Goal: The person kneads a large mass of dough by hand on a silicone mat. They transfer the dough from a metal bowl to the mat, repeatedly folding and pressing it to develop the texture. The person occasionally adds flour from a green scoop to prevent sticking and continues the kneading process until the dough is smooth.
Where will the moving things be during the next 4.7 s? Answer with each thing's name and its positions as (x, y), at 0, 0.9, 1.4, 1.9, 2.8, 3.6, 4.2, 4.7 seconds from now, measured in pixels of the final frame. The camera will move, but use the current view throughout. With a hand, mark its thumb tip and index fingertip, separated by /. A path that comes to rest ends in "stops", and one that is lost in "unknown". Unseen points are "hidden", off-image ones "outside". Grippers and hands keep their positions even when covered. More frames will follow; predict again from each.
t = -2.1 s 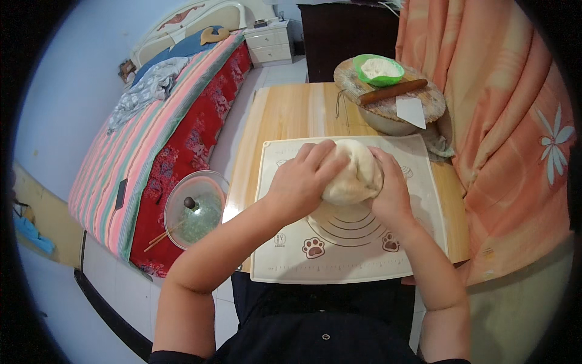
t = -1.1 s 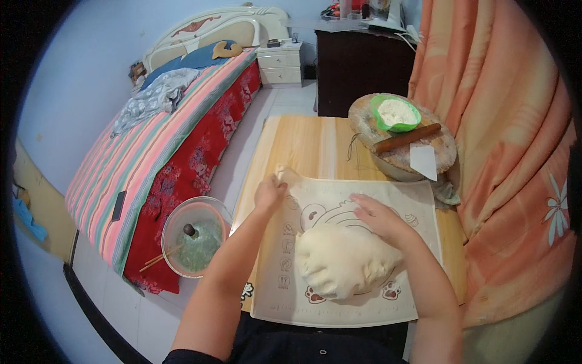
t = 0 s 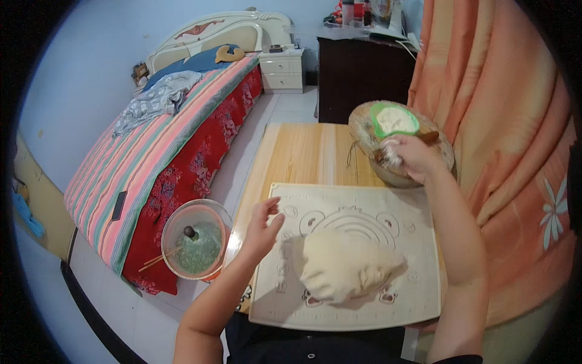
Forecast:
large mass of dough: (346, 266) (346, 266) (342, 263) (344, 244) (340, 257) (344, 238) (343, 265) (341, 222)
left hand: (281, 217)/(277, 200) (357, 218)/(350, 220) (332, 261)/(336, 222) (338, 218)/(334, 205) (324, 267)/(344, 218) (333, 229)/(335, 204) (295, 277)/(322, 243) (322, 223)/(322, 205)
right hand: (386, 146)/(381, 142) (366, 211)/(355, 201) (350, 274)/(347, 225) (345, 229)/(353, 213) (338, 282)/(340, 236) (347, 233)/(352, 208) (379, 286)/(387, 243) (386, 214)/(387, 204)

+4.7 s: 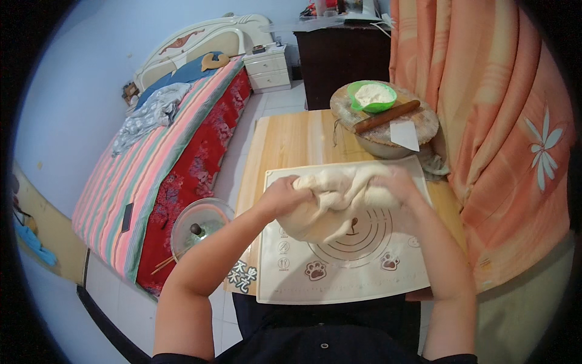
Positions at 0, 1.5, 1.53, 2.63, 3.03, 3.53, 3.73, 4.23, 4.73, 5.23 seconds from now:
large mass of dough: (335, 197) (336, 203) (336, 205) (343, 198) (350, 237) (354, 238) (340, 223) (315, 201) stops
left hand: (315, 198)/(313, 182) (319, 187)/(322, 165) (320, 187)/(324, 164) (327, 186)/(325, 170) (334, 259)/(348, 221) (342, 266)/(349, 218) (325, 220)/(322, 200) (290, 191)/(300, 195) (270, 195)/(270, 191) (248, 213)/(247, 206)
right hand: (376, 183)/(376, 174) (342, 177)/(343, 161) (342, 179)/(343, 160) (340, 188)/(346, 166) (377, 266)/(357, 213) (360, 255)/(356, 206) (353, 207)/(355, 184) (373, 213)/(374, 197) (370, 98)/(374, 90) (370, 93)/(374, 95)

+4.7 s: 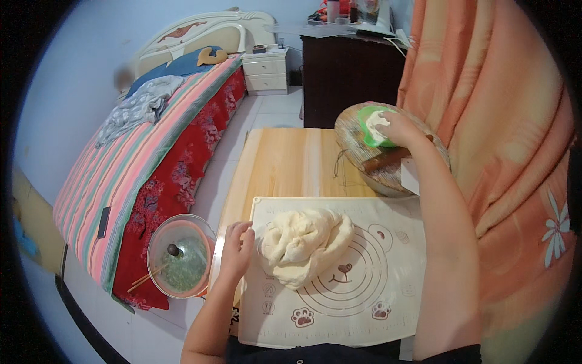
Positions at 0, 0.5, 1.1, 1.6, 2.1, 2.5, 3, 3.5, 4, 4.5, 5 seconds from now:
large mass of dough: (305, 244) (305, 244) (305, 244) (303, 242) (327, 245) (340, 242) (319, 266) (340, 261) (337, 255) (333, 274) (332, 257)
left hand: (253, 231)/(253, 225) (227, 247)/(226, 238) (249, 255)/(248, 244) (266, 243)/(252, 229) (317, 246)/(309, 225) (323, 245)/(309, 223) (306, 265)/(291, 225) (332, 252)/(330, 222) (327, 244)/(322, 216) (318, 285)/(323, 251) (323, 247)/(319, 223)
right hand: (377, 128)/(382, 117) (377, 119)/(379, 121) (343, 276)/(351, 250) (343, 281)/(353, 256) (351, 225)/(330, 217) (359, 215)/(354, 210) (329, 286)/(333, 271) (338, 256)/(353, 223) (349, 251)/(356, 223) (340, 288)/(340, 254) (337, 250)/(341, 224)

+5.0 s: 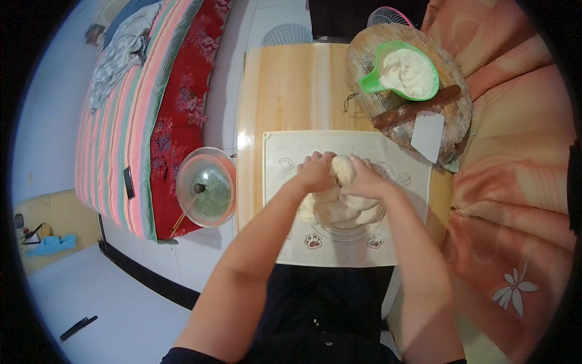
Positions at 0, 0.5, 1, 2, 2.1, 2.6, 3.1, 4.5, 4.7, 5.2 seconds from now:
large mass of dough: (342, 193) (342, 223) (345, 187) (337, 190) (337, 193) (343, 191) (356, 201) (347, 220) (343, 224) (345, 191)
left hand: (334, 182)/(332, 156) (331, 239)/(336, 225) (339, 179)/(338, 158) (329, 186)/(329, 160) (320, 192)/(318, 160) (319, 192)/(310, 181) (326, 211)/(317, 188) (332, 239)/(340, 194) (331, 239)/(338, 210) (335, 185)/(331, 157)
right hand: (347, 188)/(353, 157) (345, 242)/(346, 222) (349, 187)/(356, 156) (340, 192)/(343, 162) (355, 191)/(364, 158) (367, 173)/(381, 163) (355, 233)/(360, 211) (355, 245)/(362, 199) (342, 247)/(354, 211) (349, 179)/(357, 157)

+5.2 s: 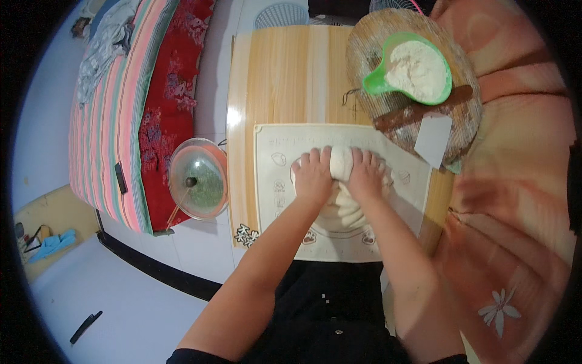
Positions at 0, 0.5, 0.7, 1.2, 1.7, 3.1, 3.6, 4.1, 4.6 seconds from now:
large mass of dough: (341, 184) (333, 216) (338, 217) (337, 211) (336, 215) (333, 197) (315, 196) stops
left hand: (330, 179)/(326, 150) (323, 189)/(332, 177) (325, 167)/(331, 146) (340, 193)/(335, 167) (322, 219)/(331, 199) (314, 198)/(306, 178) (272, 211)/(261, 199) (265, 207)/(260, 210) (254, 204)/(250, 207)
right hand: (345, 173)/(355, 150) (334, 229)/(347, 204) (337, 237)/(348, 217) (336, 207)/(346, 174) (342, 218)/(342, 201) (363, 179)/(369, 155) (404, 207)/(423, 196) (416, 223)/(420, 226) (414, 230)/(417, 232)

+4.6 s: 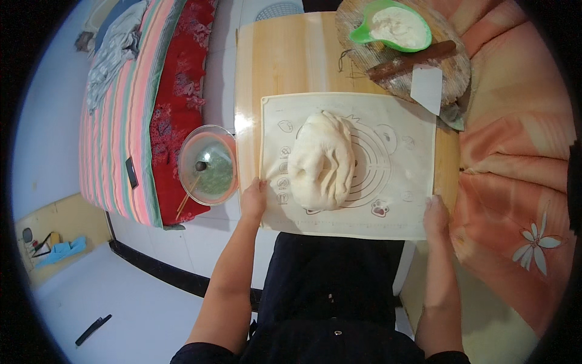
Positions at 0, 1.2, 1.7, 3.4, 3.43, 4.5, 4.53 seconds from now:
large mass of dough: (322, 161) (323, 160) (320, 162) (334, 157) (335, 154) (326, 155) (325, 153)
left hand: (263, 181)/(260, 185) (320, 154)/(303, 137) (316, 155)/(300, 143) (328, 163)/(318, 137) (327, 156)/(317, 132) (313, 149)/(303, 129) (311, 145)/(301, 126)
right hand: (429, 199)/(432, 202) (394, 134)/(402, 114) (443, 116)/(445, 116) (342, 167)/(342, 136) (341, 160)/(341, 130) (318, 152)/(328, 123) (317, 145)/(328, 119)

